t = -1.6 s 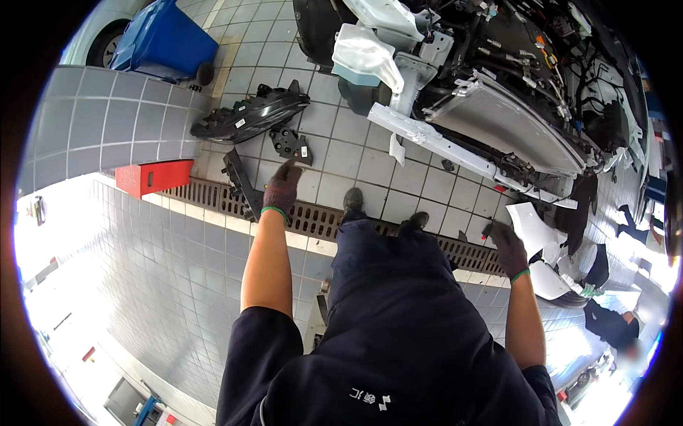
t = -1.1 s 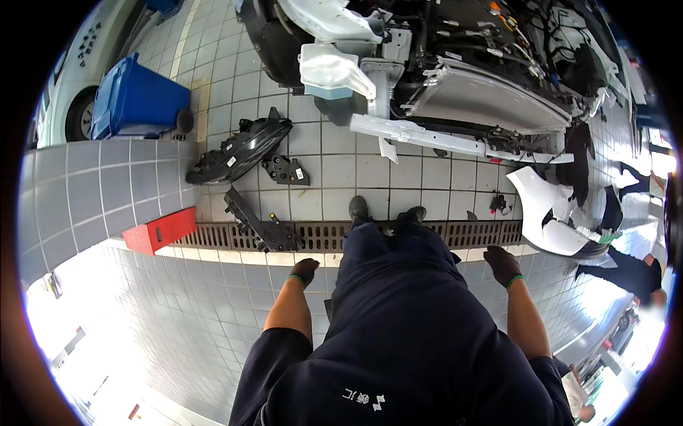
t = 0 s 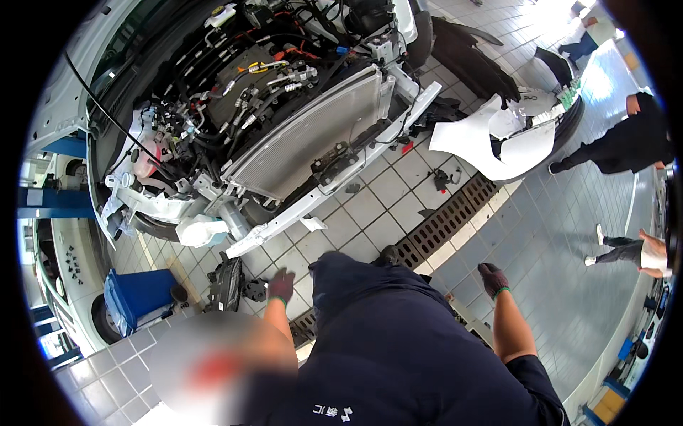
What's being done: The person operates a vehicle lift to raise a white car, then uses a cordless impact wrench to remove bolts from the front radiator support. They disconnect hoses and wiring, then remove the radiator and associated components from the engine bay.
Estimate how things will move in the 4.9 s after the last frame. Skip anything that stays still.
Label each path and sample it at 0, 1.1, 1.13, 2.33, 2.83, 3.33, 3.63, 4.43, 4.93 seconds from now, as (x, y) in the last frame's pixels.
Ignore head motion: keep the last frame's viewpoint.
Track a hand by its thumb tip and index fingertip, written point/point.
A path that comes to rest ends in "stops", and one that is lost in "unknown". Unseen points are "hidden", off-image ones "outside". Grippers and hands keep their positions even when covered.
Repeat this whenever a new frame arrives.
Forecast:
silver radiator assembly: (309, 138) (331, 128) (331, 125) (332, 115) (320, 124) (321, 132) (324, 135) (321, 137) (327, 131)
left hand: (295, 275)/(287, 268) (271, 129)/(260, 141) (271, 130)/(260, 142) (281, 132)/(274, 136) (281, 133)/(274, 134) (280, 136)/(272, 139) (279, 137)/(271, 142) (279, 121)/(271, 138) (274, 124)/(264, 139)
right hand: (481, 265)/(482, 266) (377, 69)/(380, 59) (372, 63)/(375, 52) (347, 62)/(347, 60) (350, 65)/(347, 63) (351, 66)/(348, 63) (349, 65)/(346, 61) (377, 105)/(378, 97) (438, 203)/(441, 207)

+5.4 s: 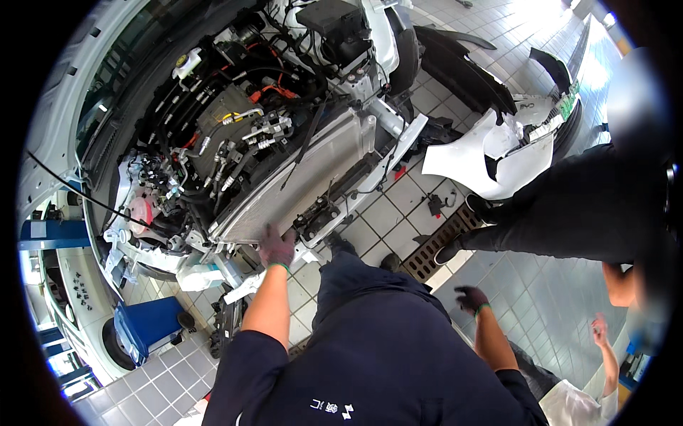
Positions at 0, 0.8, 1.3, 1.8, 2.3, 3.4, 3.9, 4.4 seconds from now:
left hand: (293, 230)/(276, 220) (319, 250)/(316, 246) (399, 309)/(404, 292) (302, 263)/(300, 247) (248, 223)/(229, 206) (201, 225)/(191, 212) (203, 227)/(192, 216) (201, 224)/(194, 219)
right hand: (456, 299)/(454, 290) (446, 280)/(448, 271) (405, 296)/(393, 274) (392, 283)/(392, 273) (416, 311)/(421, 305) (420, 317)/(426, 311) (415, 319)/(423, 314) (413, 328)/(421, 324)

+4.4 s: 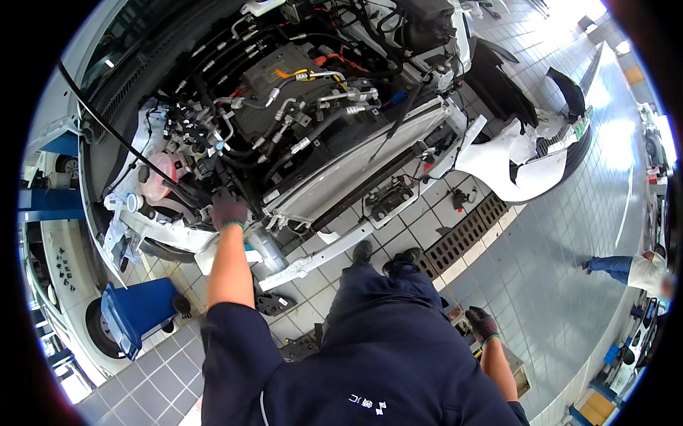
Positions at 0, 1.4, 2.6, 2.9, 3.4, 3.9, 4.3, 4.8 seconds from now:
left hand: (238, 197)/(227, 191) (340, 286)/(339, 280) (311, 284)/(315, 281) (312, 286)/(316, 283) (315, 286)/(315, 286) (319, 285)/(318, 283) (333, 293)/(334, 289) (377, 319)/(379, 312)
right hand: (467, 311)/(470, 308) (488, 244)/(486, 242) (462, 250)/(462, 247) (460, 253)/(460, 249) (458, 257)/(458, 252) (462, 259)/(463, 253) (475, 270)/(474, 264) (506, 283)/(505, 278)

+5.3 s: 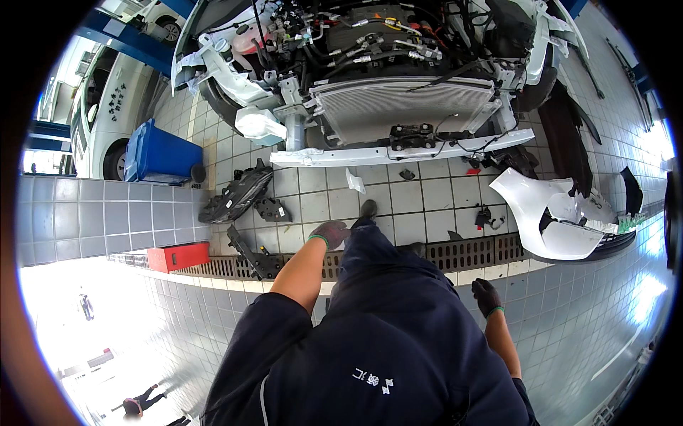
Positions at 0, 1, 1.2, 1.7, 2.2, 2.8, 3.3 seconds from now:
left hand: (345, 236)/(346, 234) (281, 228)/(283, 227) (294, 218)/(298, 217) (289, 213)/(289, 212) (290, 217)/(292, 213) (295, 218)/(296, 217) (335, 215)/(335, 212)
right hand: (475, 283)/(475, 280) (409, 270)/(419, 266) (413, 273)/(418, 273) (409, 279)/(418, 278) (406, 276)/(416, 275) (414, 281)/(422, 279) (450, 287)/(453, 288)

